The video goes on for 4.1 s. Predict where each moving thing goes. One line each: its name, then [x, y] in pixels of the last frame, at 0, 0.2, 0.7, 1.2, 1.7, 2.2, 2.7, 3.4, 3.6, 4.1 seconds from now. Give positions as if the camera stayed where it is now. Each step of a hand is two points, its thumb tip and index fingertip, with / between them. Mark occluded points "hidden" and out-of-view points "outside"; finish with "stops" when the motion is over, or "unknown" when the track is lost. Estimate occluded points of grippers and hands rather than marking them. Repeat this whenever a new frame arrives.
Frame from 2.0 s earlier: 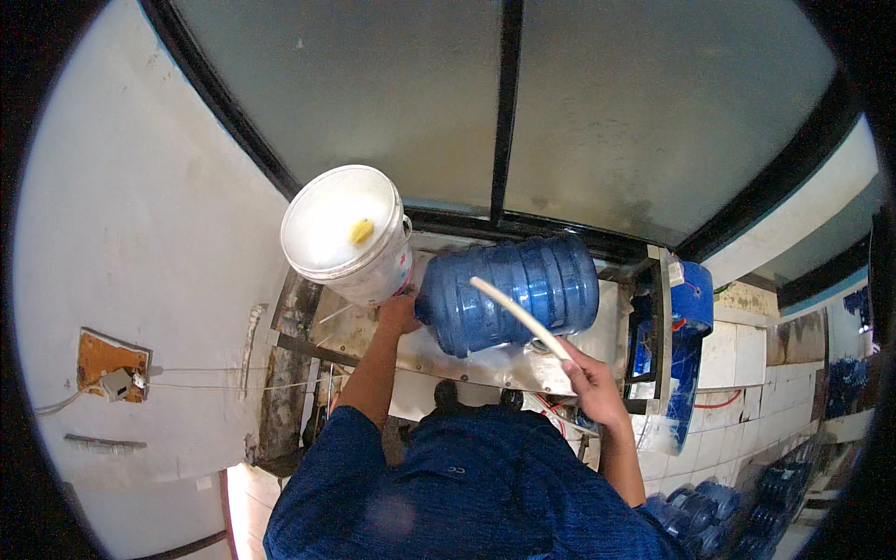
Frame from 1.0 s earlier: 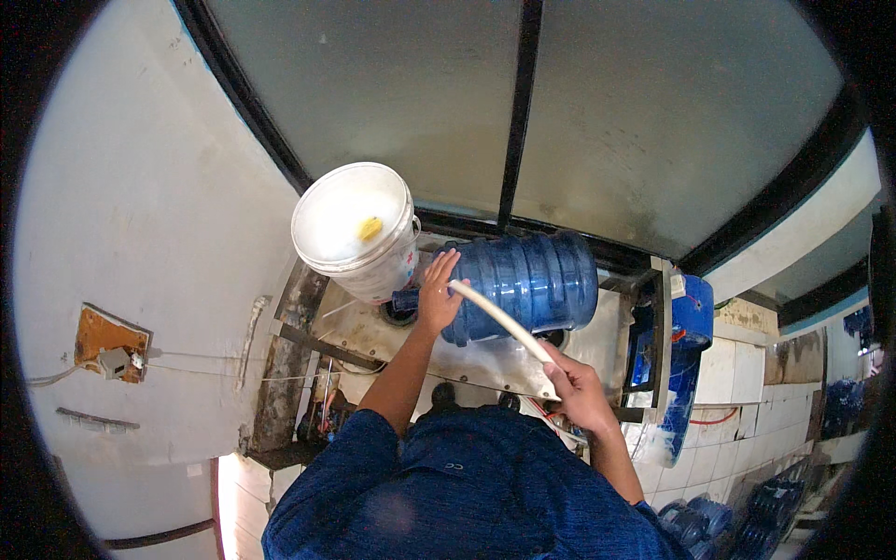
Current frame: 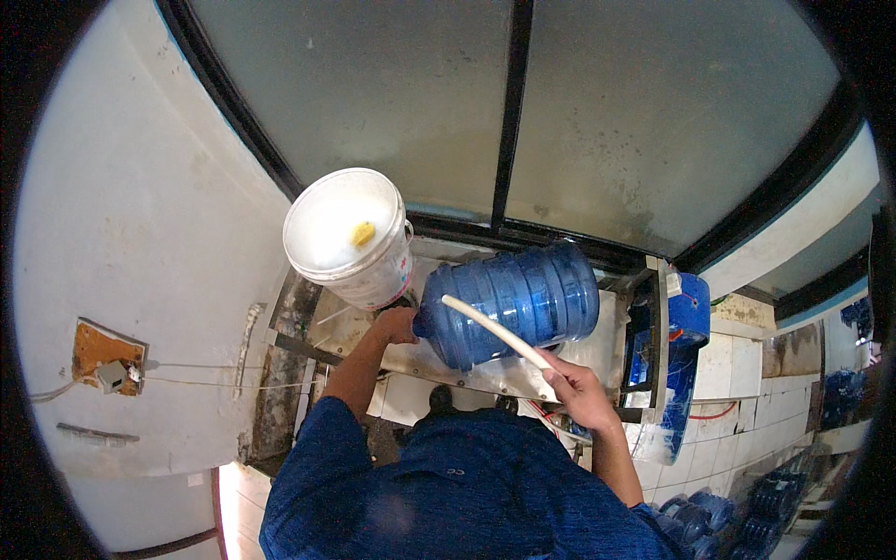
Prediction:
large blue water jug: [510, 304] [499, 299] [503, 296] [502, 301] [498, 300] [495, 303] [499, 308] [481, 302] [477, 292] [479, 290]
white hose: [518, 344] [546, 336] [626, 331] [509, 337] [624, 322] [525, 344] [606, 336] [558, 348] [588, 350] [614, 294]
left hand: [413, 347]/[415, 318] [407, 326]/[405, 295] [454, 270]/[430, 250] [446, 304]/[426, 265] [409, 355]/[402, 338] [418, 297]/[410, 272] [440, 326]/[413, 286] [399, 332]/[392, 305] [409, 281]/[393, 265] [422, 271]/[397, 260]
right hand: [547, 374]/[541, 352] [568, 367]/[564, 345] [633, 357]/[634, 341] [538, 366]/[532, 343] [634, 353]/[631, 339] [551, 375]/[544, 353] [617, 364]/[615, 347] [583, 379]/[578, 358] [607, 382]/[602, 364] [630, 321]/[622, 308]

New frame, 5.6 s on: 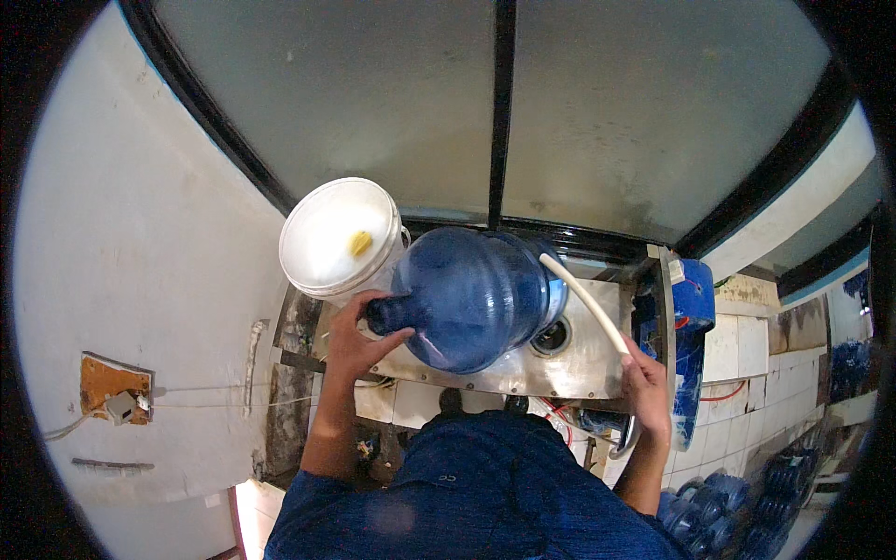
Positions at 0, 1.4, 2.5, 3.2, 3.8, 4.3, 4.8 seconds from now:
large blue water jug: [469, 298] [510, 266] stops
white hose: [603, 319] [610, 332] [632, 325] [616, 319] stops
left hand: [411, 334]/[389, 299] [525, 382]/[522, 368] [588, 320]/[582, 328] [410, 367]/[420, 362] [300, 291]/[304, 288] [322, 254]/[319, 239] [325, 258]/[324, 243]
right hand: [623, 360]/[618, 339] [621, 365]/[613, 353] [622, 362]/[634, 335] [606, 334]/[626, 316] [547, 326]/[565, 317] [373, 260]/[377, 253] [391, 257]/[393, 247]

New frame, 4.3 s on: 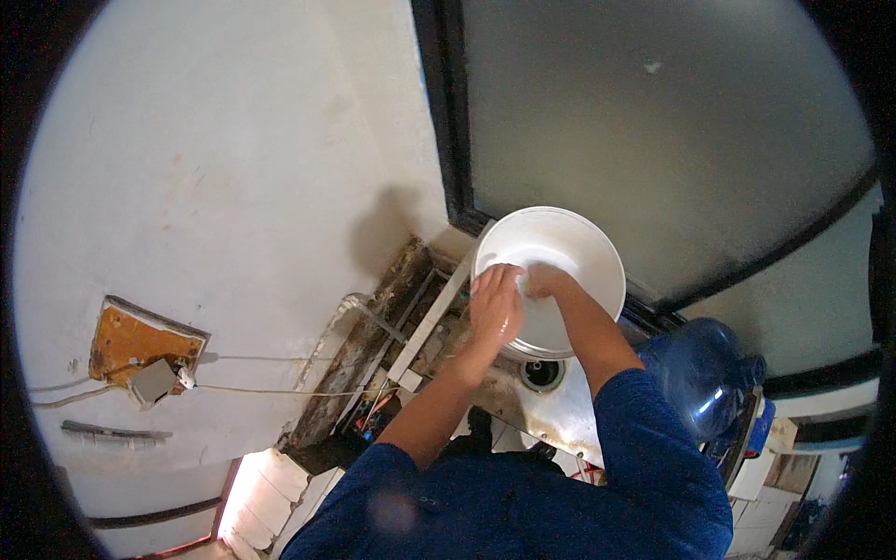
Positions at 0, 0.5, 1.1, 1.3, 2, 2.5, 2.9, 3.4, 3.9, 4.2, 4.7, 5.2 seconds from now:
large blue water jug: [697, 378] [697, 378] [697, 378] [697, 378] [691, 382] [685, 380] [687, 379] [700, 386] [690, 395] [689, 397] [701, 393] [693, 384]
yellow sponge: hidden hidden [595, 285] [699, 295] [735, 362] [707, 362] [708, 369] [716, 370] [738, 347] [722, 350] hidden hidden
left hand: [514, 290]/[519, 272] [514, 295]/[522, 279] [512, 286]/[514, 276] [562, 283]/[559, 278] [700, 359]/[699, 327] [689, 354]/[691, 325] [694, 357]/[692, 325] [743, 355]/[741, 329] [738, 331]/[726, 340] [735, 322]/[739, 321] [759, 334]/[757, 327] [757, 350]/[749, 340]
right hand: [527, 295]/[529, 286] [540, 294]/[542, 282] [618, 282]/[595, 263] [699, 310]/[707, 289] [730, 378]/[741, 362] [732, 353]/[728, 334] [723, 364]/[734, 341] [747, 362]/[749, 341] [757, 344]/[739, 337] [748, 333]/[733, 331] [758, 341]/[743, 332] [730, 361]/[733, 345]

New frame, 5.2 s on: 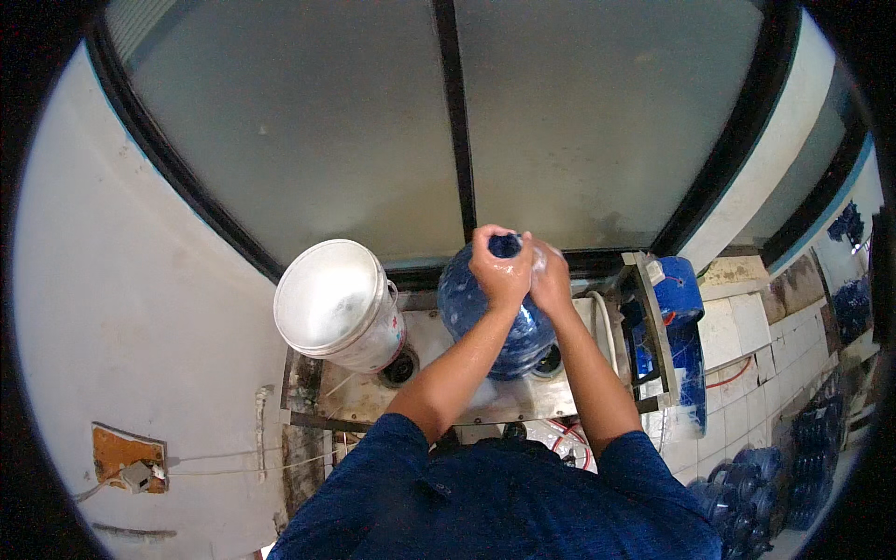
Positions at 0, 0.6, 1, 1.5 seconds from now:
yellow sponge: hidden [517, 262] [518, 232] [526, 239]
left hand: [527, 233]/[504, 231] [453, 227]/[482, 216] [466, 231]/[487, 213] [527, 246]/[517, 225]
right hand: [524, 262]/[523, 246] [502, 242]/[495, 244] [521, 217]/[506, 234] [541, 222]/[524, 234]

